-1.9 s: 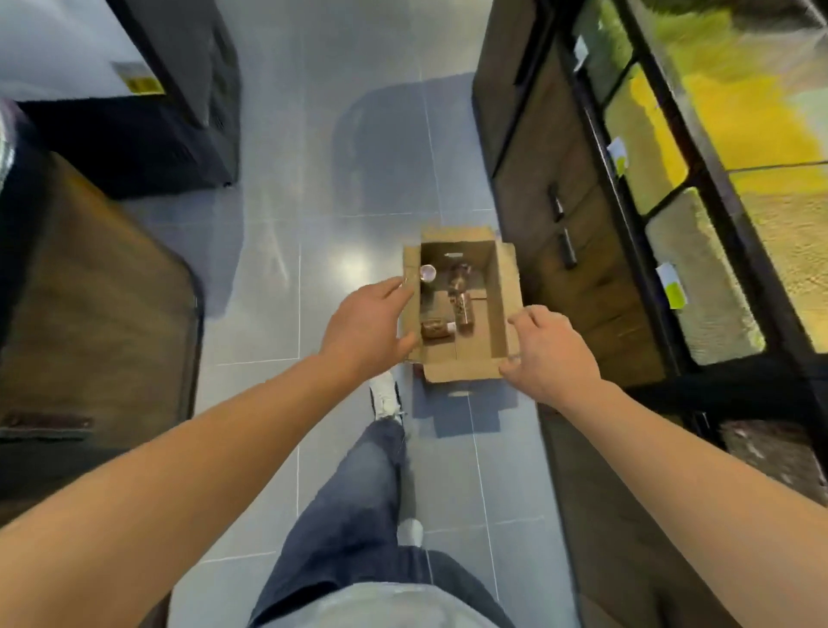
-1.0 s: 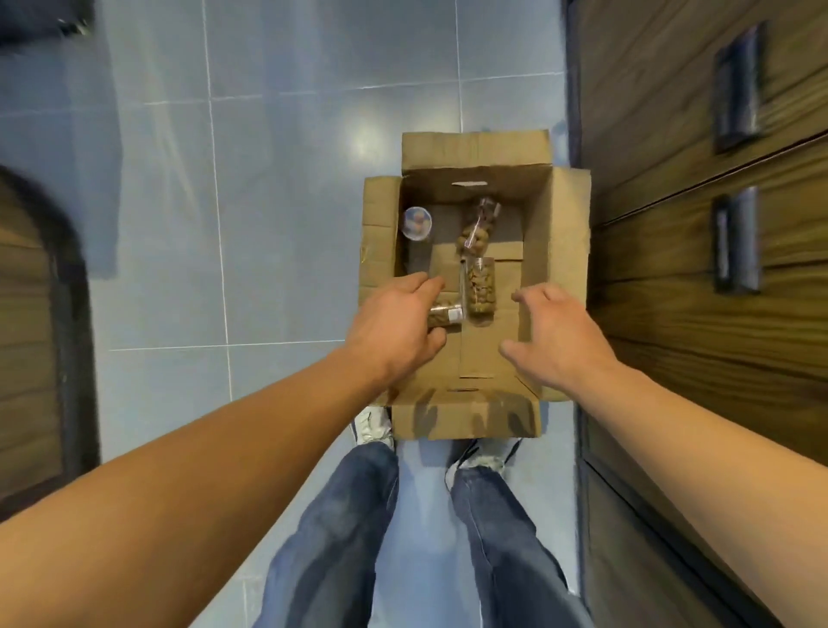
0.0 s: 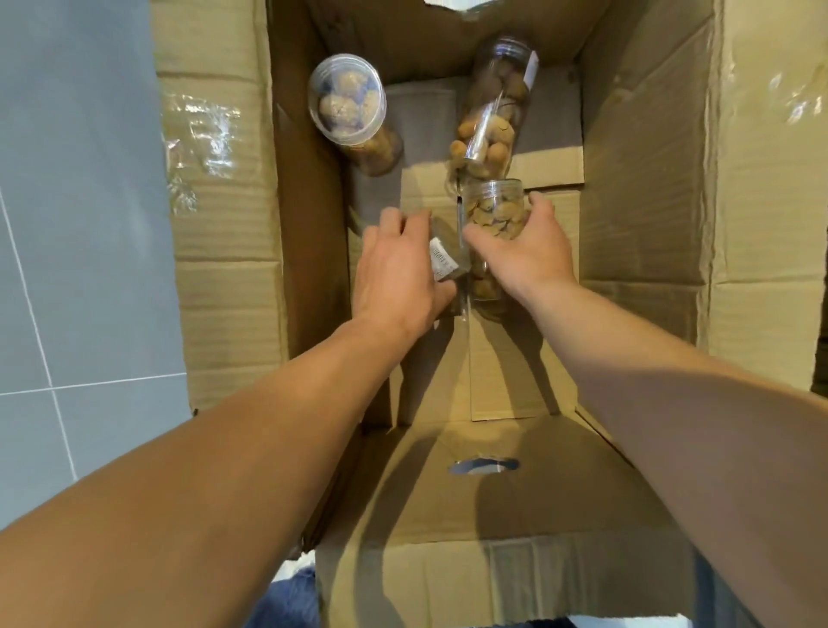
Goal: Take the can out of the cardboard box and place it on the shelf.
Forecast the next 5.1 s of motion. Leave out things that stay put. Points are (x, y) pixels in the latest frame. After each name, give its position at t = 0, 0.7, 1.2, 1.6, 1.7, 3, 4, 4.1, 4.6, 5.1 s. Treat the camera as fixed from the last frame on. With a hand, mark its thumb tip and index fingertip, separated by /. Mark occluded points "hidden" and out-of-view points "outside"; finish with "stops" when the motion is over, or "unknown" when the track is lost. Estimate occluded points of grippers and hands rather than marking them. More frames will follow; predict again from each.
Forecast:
clear jar of almonds: (440, 262) (405, 177) hidden hidden hidden hidden hidden hidden hidden hidden
clear jar of almonds: (494, 233) (638, 177) hidden hidden hidden hidden hidden hidden hidden hidden
left hand: (453, 282)/(430, 213) (455, 245)/(364, 76) unknown
right hand: (464, 224)/(522, 196) (557, 254)/(669, 81) unknown

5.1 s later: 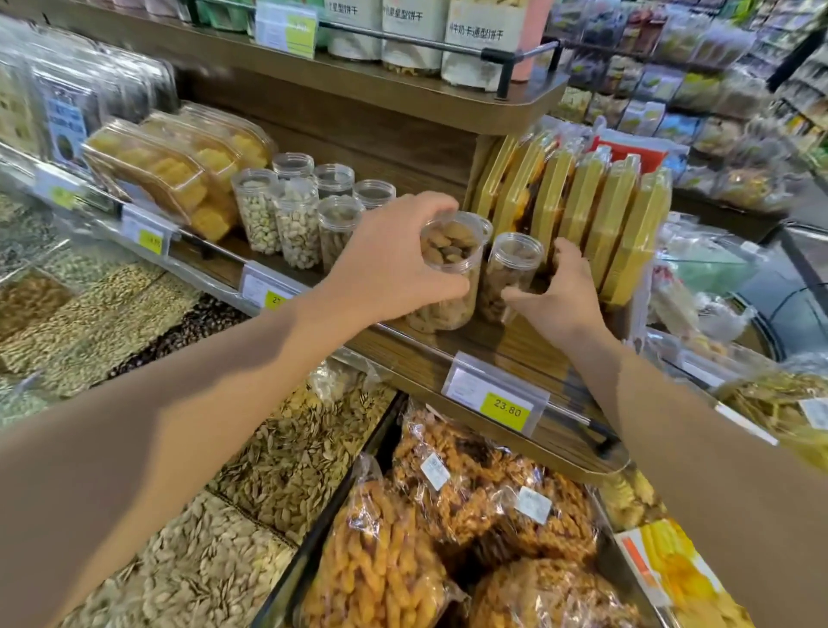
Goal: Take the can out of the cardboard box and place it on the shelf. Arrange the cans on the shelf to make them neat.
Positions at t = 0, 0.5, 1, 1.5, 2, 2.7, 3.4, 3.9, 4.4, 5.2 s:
clear jar of almonds: (449, 272) (491, 298) (493, 309) (492, 316) stops
left hand: (468, 282)/(460, 201) (517, 309)/(498, 256) (504, 319)/(493, 263) outside unknown
right hand: (504, 289)/(557, 238) (537, 405)/(548, 342) (512, 440)/(531, 361) outside unknown

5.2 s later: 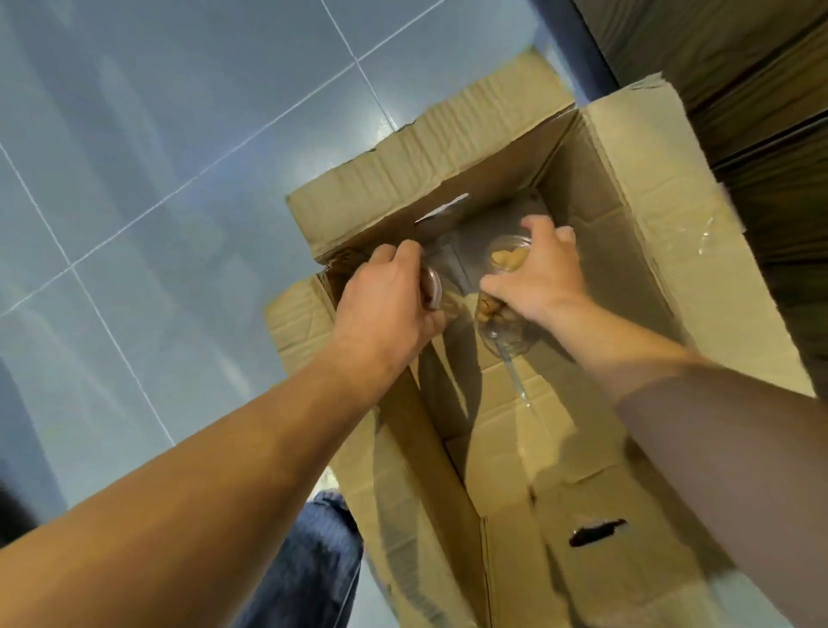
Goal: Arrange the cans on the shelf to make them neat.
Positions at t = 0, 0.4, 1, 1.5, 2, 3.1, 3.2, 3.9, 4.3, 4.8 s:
clear jar of round nuts: (505, 287) (770, 516) hidden hidden hidden hidden hidden hidden hidden hidden
left hand: (446, 312)/(424, 257) (444, 526)/(366, 385) unknown
right hand: (481, 276)/(520, 225) (661, 515)/(724, 314) unknown

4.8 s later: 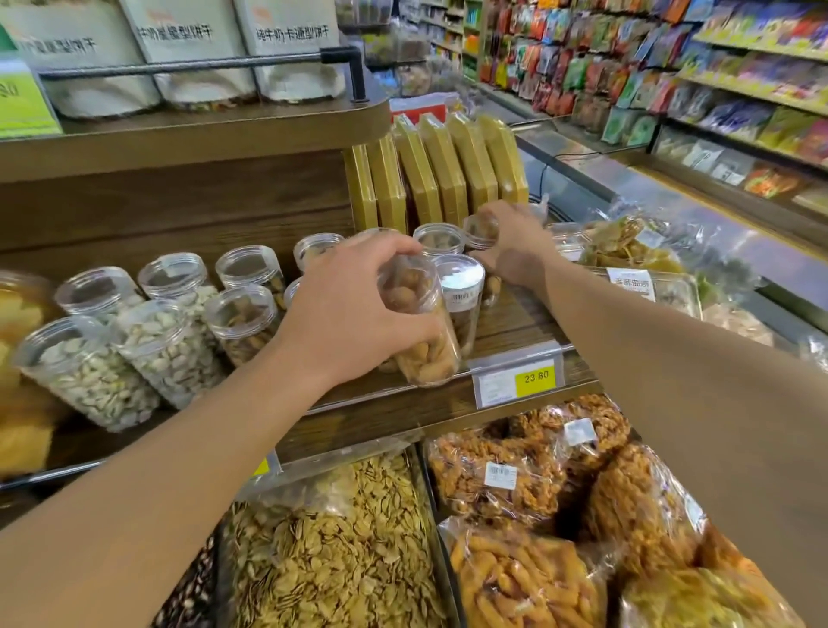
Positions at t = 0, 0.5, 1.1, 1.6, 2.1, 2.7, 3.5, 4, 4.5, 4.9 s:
clear jar of almonds: (459, 302) (459, 302) (459, 302) (455, 316) (458, 313) (454, 318) (453, 318) (453, 317) (453, 317) (448, 312)
clear jar of round nuts: (419, 321) (507, 267) (514, 308) (504, 306) (508, 307) (506, 304) stops
clear jar of round nuts: (483, 253) (485, 245) (488, 235) stops
left hand: (442, 319)/(432, 243) (535, 252)/(514, 179) (541, 303)/(519, 265) (474, 295)/(472, 264) (468, 301)/(467, 260) (471, 298)/(462, 264) (464, 299)/(459, 262) (463, 299)/(459, 261) (466, 300)/(461, 261) (446, 238)/(445, 220)
right hand: (465, 253)/(484, 205) (538, 331)/(542, 276) (560, 345)/(565, 284) (503, 309)/(495, 258) (514, 295)/(505, 250) (523, 297)/(518, 261) (533, 302)/(512, 260) (508, 299)/(513, 267) (501, 302)/(509, 265) (521, 219)/(496, 201)

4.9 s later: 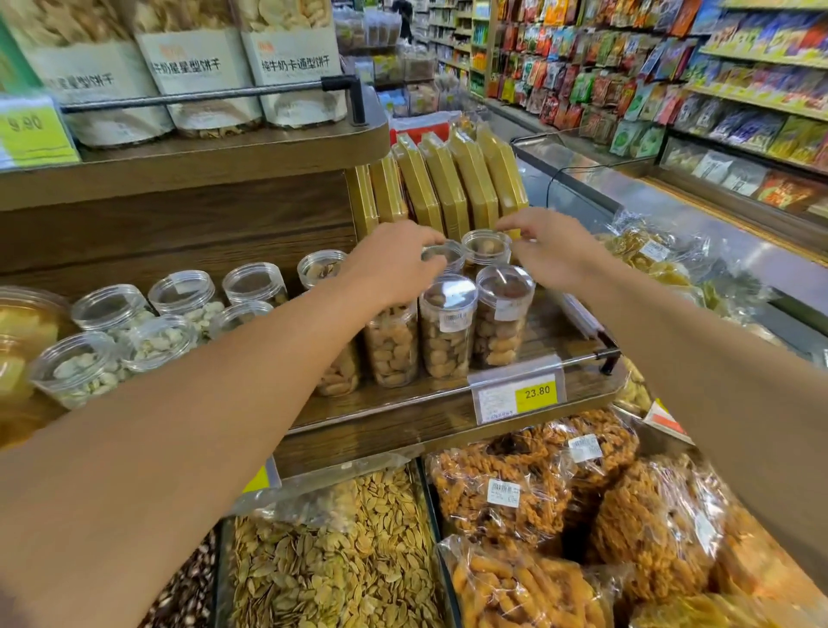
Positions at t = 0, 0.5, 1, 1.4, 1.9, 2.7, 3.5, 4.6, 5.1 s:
clear jar of round nuts: (486, 250) (480, 249) (481, 251) (482, 251) (475, 252) (476, 253) (471, 250) stops
left hand: (445, 253)/(445, 236) (458, 275)/(451, 251) (461, 275)/(450, 248) (463, 272)/(451, 252) (454, 253)/(442, 278) (452, 241)/(441, 269) (432, 224)/(434, 218) (438, 247)/(426, 266) (439, 253)/(428, 275)
right hand: (520, 234)/(495, 217) (489, 255)/(482, 249) (498, 256)/(495, 264) (512, 246)/(489, 249) (501, 253)/(493, 263) (490, 261)/(488, 244) (477, 257)/(482, 240) (478, 257)/(478, 242) (476, 262)/(476, 246)

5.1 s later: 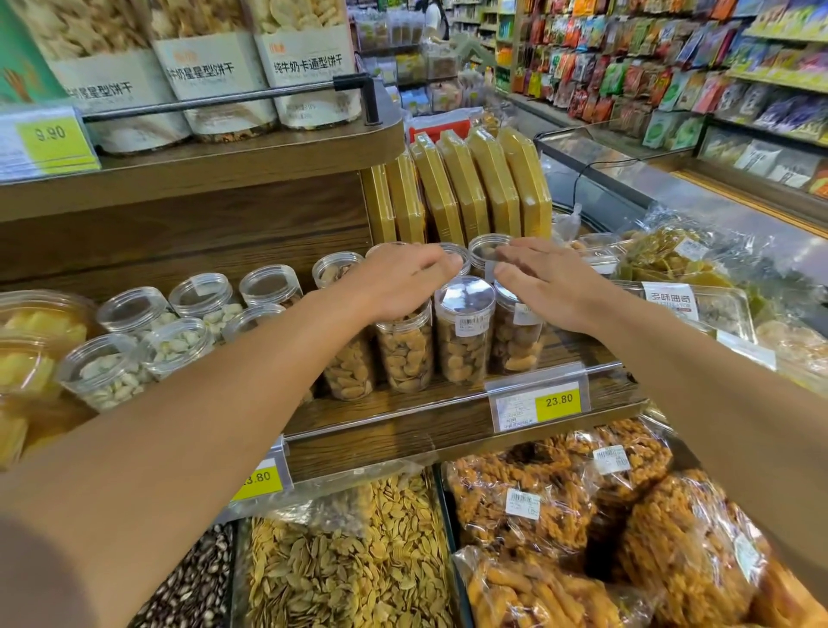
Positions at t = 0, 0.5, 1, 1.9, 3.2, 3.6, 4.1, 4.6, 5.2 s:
clear jar of almonds: (453, 258) (434, 259) (434, 259) (434, 259) hidden hidden hidden hidden hidden
clear jar of almonds: (384, 250) (384, 250) (384, 250) (384, 250) (383, 268) stops
left hand: (457, 255)/(446, 277) (354, 312)/(356, 285) (339, 340)/(339, 304) (327, 336)/(341, 305) (350, 267)/(342, 251) (312, 279)/(344, 258) (335, 267)/(347, 247) (334, 271)/(345, 252) (325, 273)/(345, 252)
right hand: (496, 264)/(497, 247) (409, 310)/(407, 274) (377, 337)/(386, 286) (402, 333)/(383, 295) (401, 263)/(371, 244) (403, 270)/(375, 252) (388, 273)/(385, 251) (375, 260)/(381, 250) (388, 273)/(380, 248)

